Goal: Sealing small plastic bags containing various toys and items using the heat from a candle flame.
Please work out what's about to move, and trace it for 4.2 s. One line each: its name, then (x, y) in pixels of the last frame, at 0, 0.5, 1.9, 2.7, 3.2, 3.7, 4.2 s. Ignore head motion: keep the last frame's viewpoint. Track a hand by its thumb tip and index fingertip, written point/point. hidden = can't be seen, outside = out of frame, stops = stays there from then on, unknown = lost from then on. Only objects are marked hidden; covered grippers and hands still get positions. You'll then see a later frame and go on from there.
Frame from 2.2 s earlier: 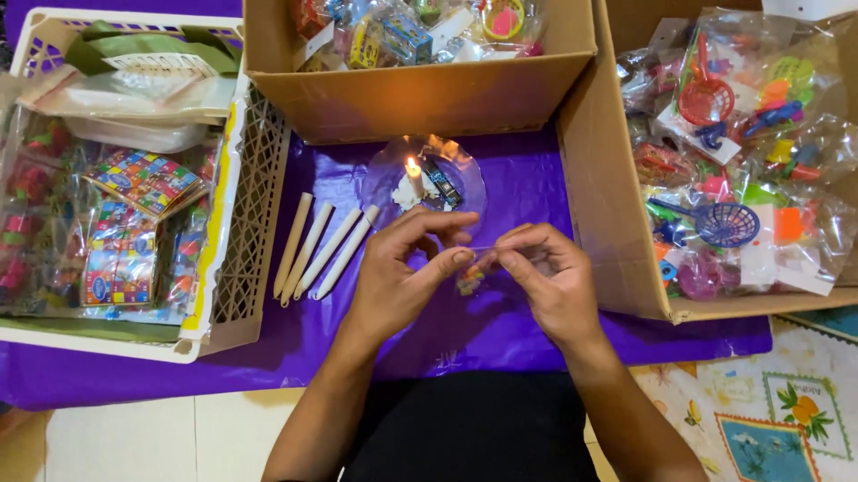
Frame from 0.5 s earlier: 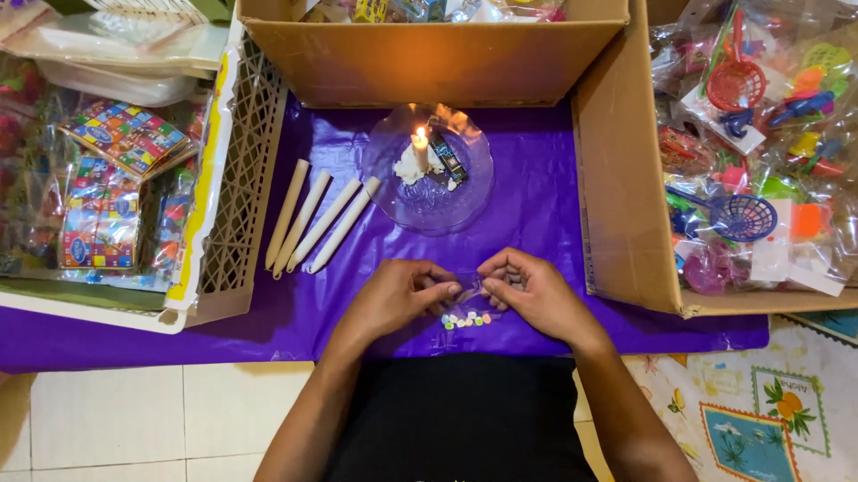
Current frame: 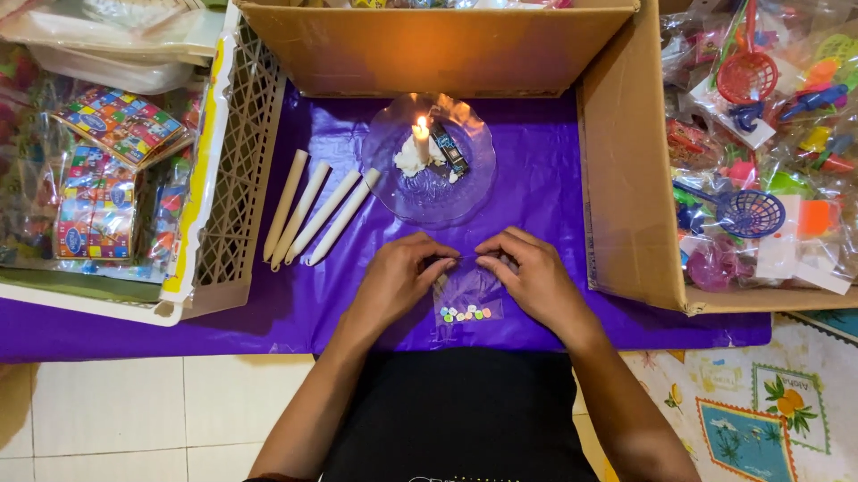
small clear plastic bag of colorful beads: (468, 292) (464, 285) (454, 285) stops
left hand: (453, 263)/(459, 254) (439, 256)/(444, 250) (428, 253)/(443, 250) (424, 261)/(435, 258) (429, 261)/(432, 258) (421, 267)/(435, 257) (419, 273)/(446, 254)

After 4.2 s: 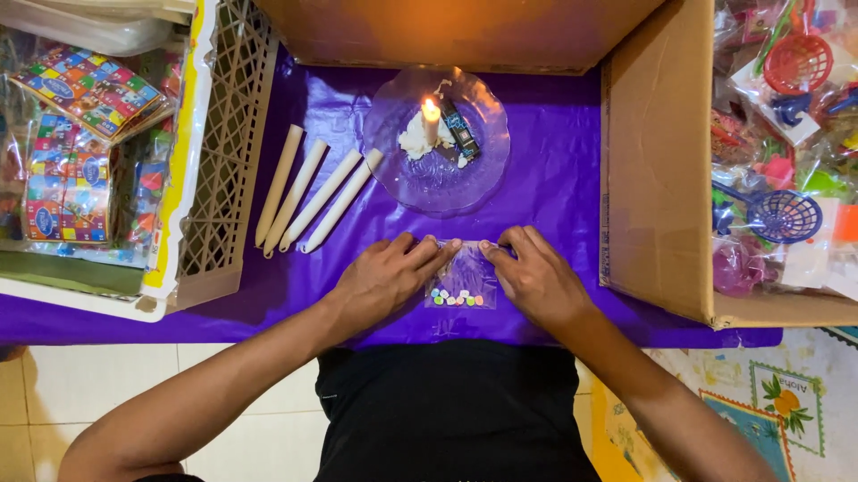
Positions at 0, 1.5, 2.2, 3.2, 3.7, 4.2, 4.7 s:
left hand: (424, 266)/(453, 246) (413, 257)/(432, 246) (430, 260)/(436, 252) (444, 246)/(445, 242) (435, 245)/(443, 248) (440, 247)/(442, 247) (436, 257)/(438, 258)
right hand: (497, 258)/(486, 254) (510, 263)/(494, 250) (473, 245)/(472, 239) (484, 247)/(477, 243) (492, 251)/(480, 248) (491, 255)/(479, 254) (489, 258)/(480, 255)

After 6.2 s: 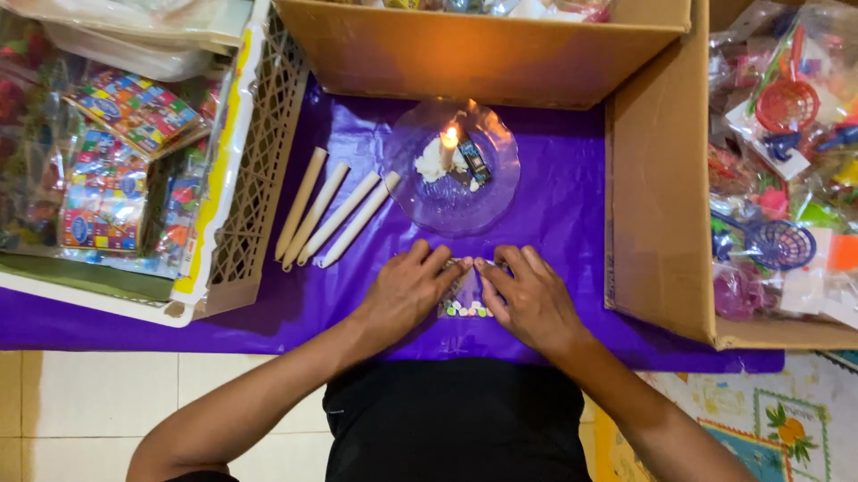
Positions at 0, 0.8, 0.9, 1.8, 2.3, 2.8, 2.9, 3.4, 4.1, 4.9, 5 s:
small clear plastic bag of colorful beads: (465, 289) (471, 290) (472, 290) (471, 291) (491, 295) (476, 292) (474, 291) (472, 292) (476, 287) (416, 221) (417, 215)
left hand: (445, 277)/(463, 267) (428, 274)/(444, 270) (428, 275)/(446, 270) (426, 277)/(442, 271) (471, 302)/(500, 269) (445, 293)/(467, 272) (430, 292)/(452, 270) (446, 275)/(444, 266) (469, 286)/(466, 277) (399, 206)/(400, 200) (391, 199)/(392, 194)
right hand: (485, 278)/(480, 269) (514, 278)/(508, 274) (514, 277)/(507, 271) (504, 279)/(506, 276) (504, 275)/(509, 279) (505, 276)/(509, 278) (506, 276)/(510, 279) (496, 265)/(497, 264) (486, 278)/(492, 258) (447, 203)/(458, 203) (444, 199)/(457, 198)

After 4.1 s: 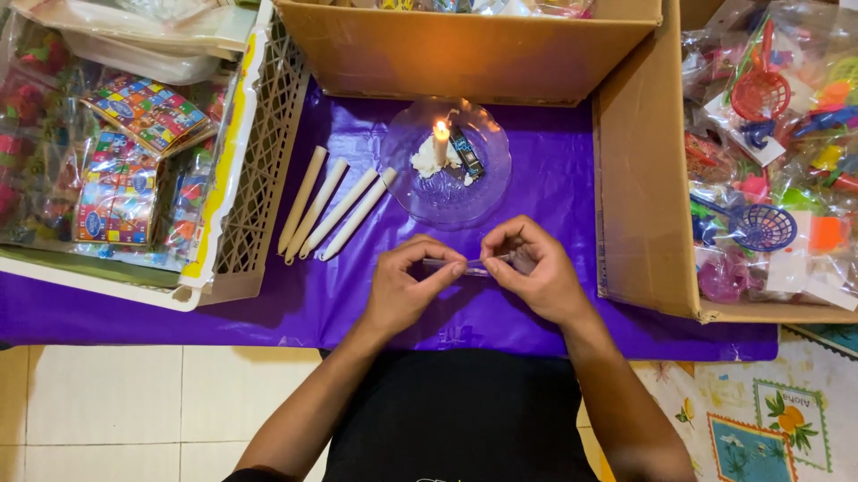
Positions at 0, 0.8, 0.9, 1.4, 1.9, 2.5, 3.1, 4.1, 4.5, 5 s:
small clear plastic bag of colorful beads: (472, 269) (413, 207) (414, 201) (409, 178) (400, 165) (389, 157) (396, 155) (424, 148) (435, 149) (451, 150)
left hand: (464, 268)/(462, 259) (397, 192)/(398, 188) (389, 186)/(390, 183) (382, 152)/(382, 155) (369, 139)/(372, 144) (355, 130)/(358, 148) (362, 129)/(368, 146) (391, 122)/(397, 139) (404, 124)/(409, 137) (423, 120)/(426, 133)
right hand: (481, 261)/(486, 242) (443, 189)/(452, 189) (440, 186)/(451, 184) (448, 158)/(453, 162) (431, 148)/(445, 155) (426, 141)/(433, 150) (433, 140)/(443, 150) (461, 132)/(466, 149) (471, 133)/(477, 146) (489, 134)/(496, 149)

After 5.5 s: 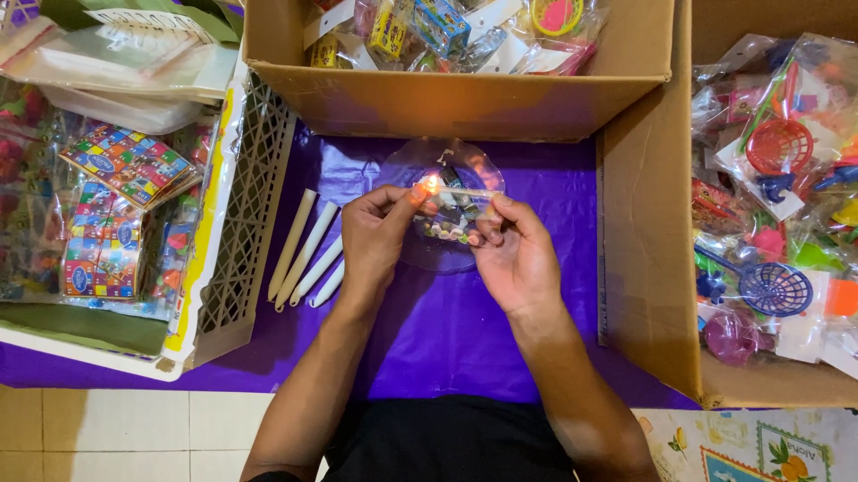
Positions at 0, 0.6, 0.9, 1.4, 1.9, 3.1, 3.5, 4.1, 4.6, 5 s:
small clear plastic bag of colorful beads: (454, 216) (489, 246) (507, 263) (545, 281) (523, 270) (451, 248) (459, 236) (464, 229) stops
left hand: (430, 186)/(430, 198) (466, 224)/(468, 229) (488, 252)/(495, 240) (546, 276)/(543, 269) (520, 259)/(524, 251) (428, 228)/(432, 220) (442, 212)/(440, 212) (445, 201)/(443, 211) (451, 196)/(446, 209) (448, 190)/(444, 207)
right hand: (497, 199)/(500, 212) (545, 239)/(531, 215) (538, 251)/(534, 266) (562, 261)/(560, 265) (550, 257)/(537, 265) (489, 236)/(488, 247) (508, 235)/(503, 240) (508, 238)/(507, 237) (517, 225)/(512, 233) (513, 223)/(508, 231)

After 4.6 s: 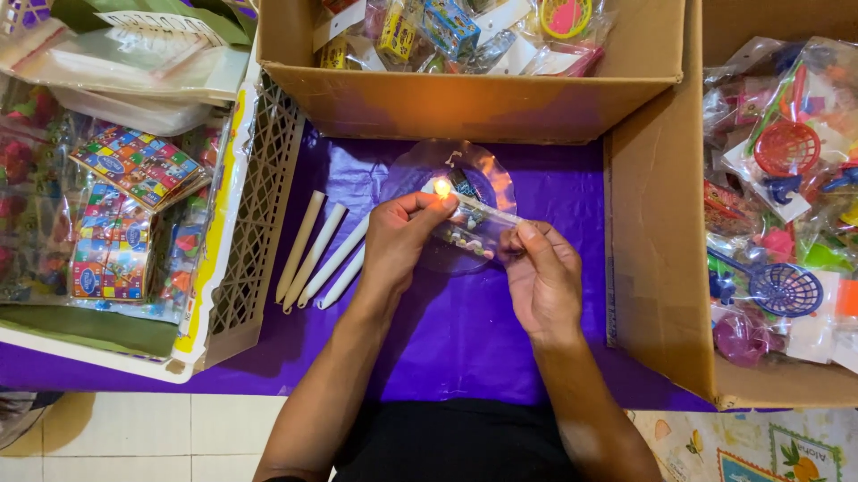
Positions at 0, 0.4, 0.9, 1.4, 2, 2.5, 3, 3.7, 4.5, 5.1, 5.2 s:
small clear plastic bag of colorful beads: (475, 228) (472, 224) (467, 220) (456, 219) (437, 215) (412, 207) (412, 217) (410, 226) (401, 219) stops
left hand: (460, 197)/(455, 211) (458, 192)/(454, 208) (450, 187)/(447, 197) (429, 188)/(430, 191) (408, 184)/(411, 187) (379, 184)/(383, 186) (379, 193)/(382, 192) (386, 206)/(386, 190) (371, 201)/(372, 203) stops
right hand: (525, 227)/(520, 234) (522, 224)/(517, 233) (513, 218)/(509, 225) (499, 214)/(496, 220) (480, 204)/(477, 210) (454, 196)/(452, 201) (463, 209)/(461, 207) (451, 206)/(450, 208) (445, 197)/(441, 199) stops

